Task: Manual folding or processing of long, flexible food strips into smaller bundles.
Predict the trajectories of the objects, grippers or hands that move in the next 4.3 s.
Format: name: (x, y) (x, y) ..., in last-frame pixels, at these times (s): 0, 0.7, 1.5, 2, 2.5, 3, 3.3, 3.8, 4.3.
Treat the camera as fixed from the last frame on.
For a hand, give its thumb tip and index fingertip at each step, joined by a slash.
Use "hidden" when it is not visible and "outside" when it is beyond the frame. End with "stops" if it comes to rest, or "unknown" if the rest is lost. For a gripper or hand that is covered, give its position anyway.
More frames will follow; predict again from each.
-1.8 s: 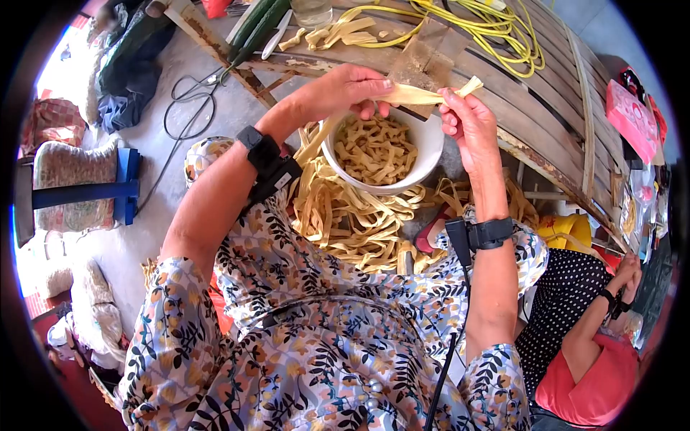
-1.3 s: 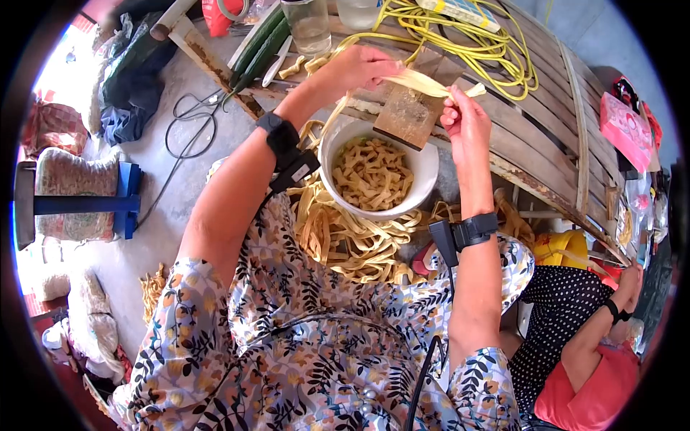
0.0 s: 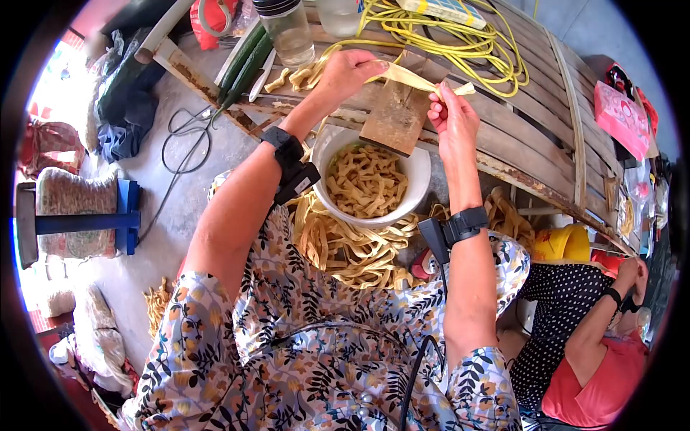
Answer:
long pale yellow tofu skin strip: (408, 77) (410, 74) (385, 73) (390, 137) (387, 169) (393, 179) (407, 160) (406, 159) (391, 164)
left hand: (385, 67)/(381, 72) (385, 65)/(380, 71) (371, 70)/(365, 74) (372, 135)/(375, 133) (380, 150)/(373, 147) (394, 184)/(400, 197) (402, 158)/(402, 170) (404, 170)/(390, 157) (389, 153)/(391, 150)
right hand: (444, 86)/(441, 94) (444, 83)/(440, 91) (442, 97)/(437, 106) (423, 123)/(421, 135) (389, 174)/(375, 182) (378, 185)/(384, 170) (399, 160)/(407, 149) (399, 166)/(399, 167) (398, 164)/(393, 154)

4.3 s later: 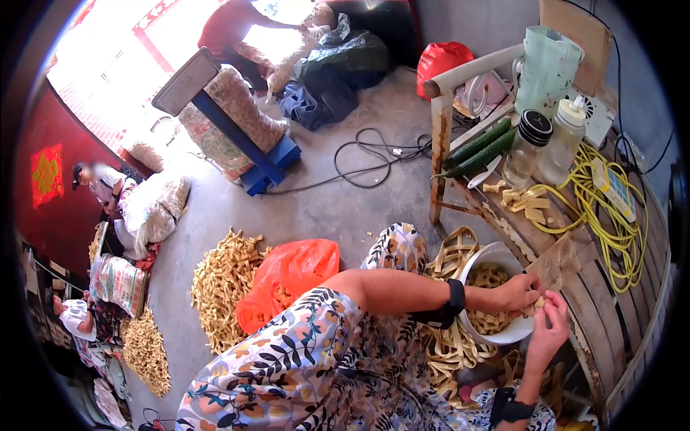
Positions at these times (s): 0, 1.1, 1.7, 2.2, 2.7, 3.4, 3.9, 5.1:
long pale yellow tofu skin strip: (535, 306) (549, 304) (543, 308) (551, 302) (547, 298) (540, 301) (556, 280) (560, 240)
left hand: (538, 297)/(538, 295) (538, 300)/(530, 314) (533, 309)/(530, 312) (542, 311)/(537, 310) (540, 301)/(532, 306) (531, 301)/(526, 306) (551, 268)/(546, 272) (560, 232)/(559, 230)
right hand: (541, 309)/(543, 301) (564, 308)/(560, 304) (561, 306)/(555, 304) (552, 301)/(550, 302) (563, 301)/(562, 298) (552, 303)/(547, 298) (575, 294)/(568, 291) (583, 275)/(578, 280)

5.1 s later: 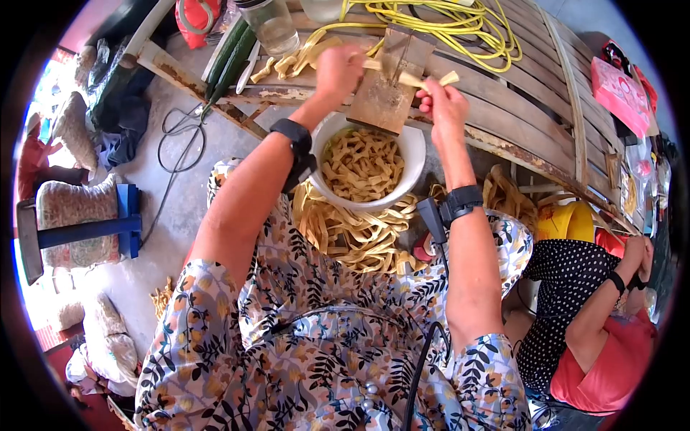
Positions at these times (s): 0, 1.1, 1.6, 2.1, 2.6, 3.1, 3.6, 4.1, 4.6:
long pale yellow tofu skin strip: hidden hidden hidden (323, 226) (378, 171) (389, 175) (407, 155) (349, 167) (392, 138)

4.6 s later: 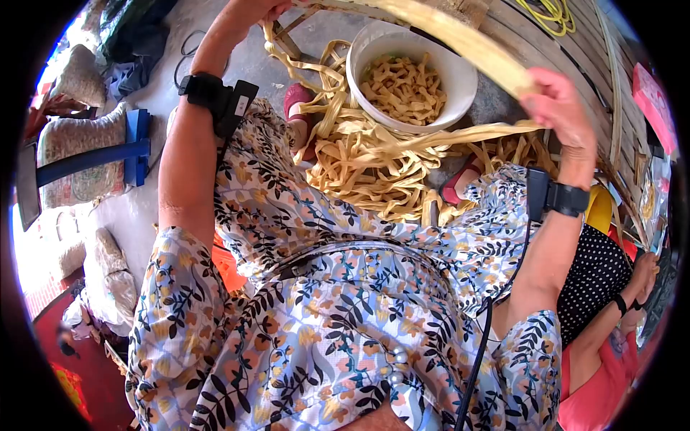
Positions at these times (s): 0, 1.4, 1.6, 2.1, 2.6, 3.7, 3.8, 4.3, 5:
long pale yellow tofu skin strip: (464, 41) (413, 71) (414, 78) (417, 76) (546, 105) hidden outside (402, 52) (445, 51)
left hand: outside/(294, 1) (339, 61)/(336, 64) (354, 76)/(374, 40) (372, 70)/(385, 40) outside unknown
right hand: (527, 92)/(516, 82) (470, 115)/(473, 119) (467, 102)/(471, 111) (463, 99)/(461, 102) (627, 180)/(635, 104) unknown

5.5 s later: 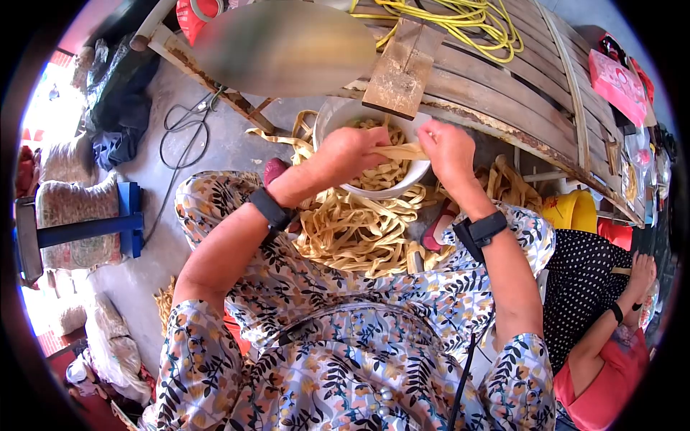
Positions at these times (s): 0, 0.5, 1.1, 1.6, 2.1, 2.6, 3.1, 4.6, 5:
long pale yellow tofu skin strip: (399, 152) (415, 138) (397, 157) (409, 129) (403, 124) (410, 116) (419, 123) (409, 102) (402, 96)
left hand: (377, 153)/(380, 141) (389, 128)/(390, 146) (388, 161)/(412, 165) (396, 116)/(402, 126) (402, 141)/(387, 133) (390, 108)/(396, 116) (390, 135)/(396, 152) (410, 114)/(401, 125) (393, 110)/(398, 119)
right hand: (421, 137)/(424, 137) (404, 169)/(385, 152) (388, 167)/(385, 149) (408, 130)/(411, 119) (400, 140)/(399, 135) (425, 103)/(419, 93) (408, 131)/(403, 122) (417, 94)/(414, 96) (421, 92)/(416, 90)

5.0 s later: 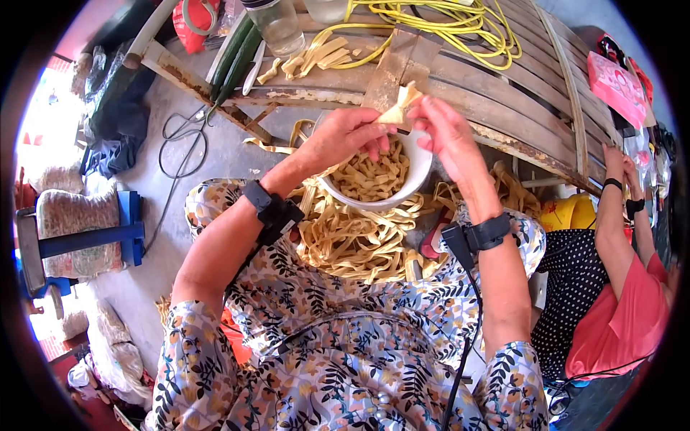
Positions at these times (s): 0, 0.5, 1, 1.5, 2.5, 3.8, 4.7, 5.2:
long pale yellow tofu skin strip: (396, 112) (395, 119) (398, 113) (396, 82) (405, 58) (408, 144) (402, 139) (401, 130)
left hand: (387, 128)/(392, 135) (379, 128)/(375, 141) (377, 118)/(379, 135) (368, 86)/(369, 99) (379, 57)/(377, 65) (391, 147)/(399, 138) (398, 138)/(411, 149) (402, 133)/(392, 130)
right hand: (415, 108)/(411, 105) (406, 118)/(405, 108) (421, 102)/(409, 107) (440, 79)/(427, 84) (439, 64)/(428, 70) (407, 131)/(409, 142) (395, 143)/(396, 118) (395, 142)/(396, 139)

